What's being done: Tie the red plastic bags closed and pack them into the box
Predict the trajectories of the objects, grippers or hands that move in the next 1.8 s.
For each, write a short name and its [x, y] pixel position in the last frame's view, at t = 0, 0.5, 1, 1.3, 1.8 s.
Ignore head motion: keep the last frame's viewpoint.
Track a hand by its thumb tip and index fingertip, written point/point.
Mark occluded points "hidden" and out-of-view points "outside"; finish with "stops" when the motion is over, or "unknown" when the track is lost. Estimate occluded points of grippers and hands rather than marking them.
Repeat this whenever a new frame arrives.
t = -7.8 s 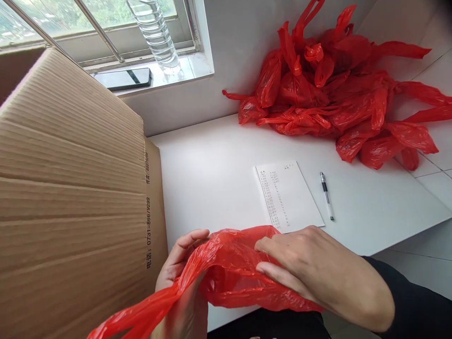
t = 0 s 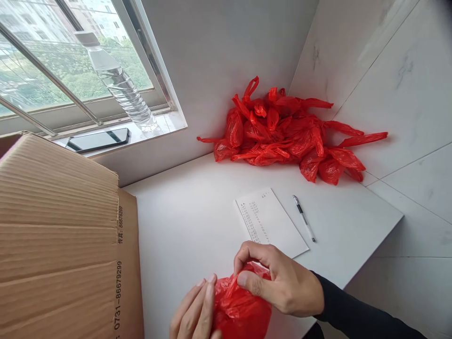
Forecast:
red plastic bag: [242, 306] [237, 307] [229, 306] [230, 303] [229, 300]
right hand: [244, 278]/[243, 278] [262, 263]/[251, 259] [245, 318]/[230, 281] [244, 310]/[229, 278] [244, 304]/[229, 273]

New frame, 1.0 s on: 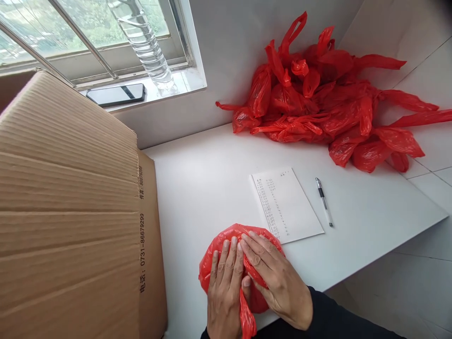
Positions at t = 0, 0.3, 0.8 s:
right hand: [250, 275]/[240, 244] [249, 268]/[238, 241] [249, 264]/[238, 237]

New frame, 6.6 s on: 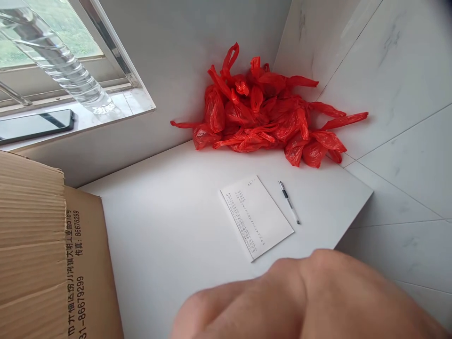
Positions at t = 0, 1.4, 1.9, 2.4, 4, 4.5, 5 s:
red plastic bag: [246, 141] [243, 143] [241, 144] [225, 236] [243, 253] [240, 260] [236, 267]

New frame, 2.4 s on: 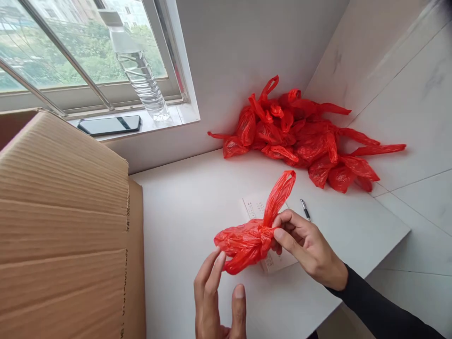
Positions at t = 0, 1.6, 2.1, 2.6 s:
red plastic bag: [244, 243] [257, 265] [254, 271] [251, 278]
left hand: [234, 287]/[226, 260] [237, 325]/[234, 318] unknown

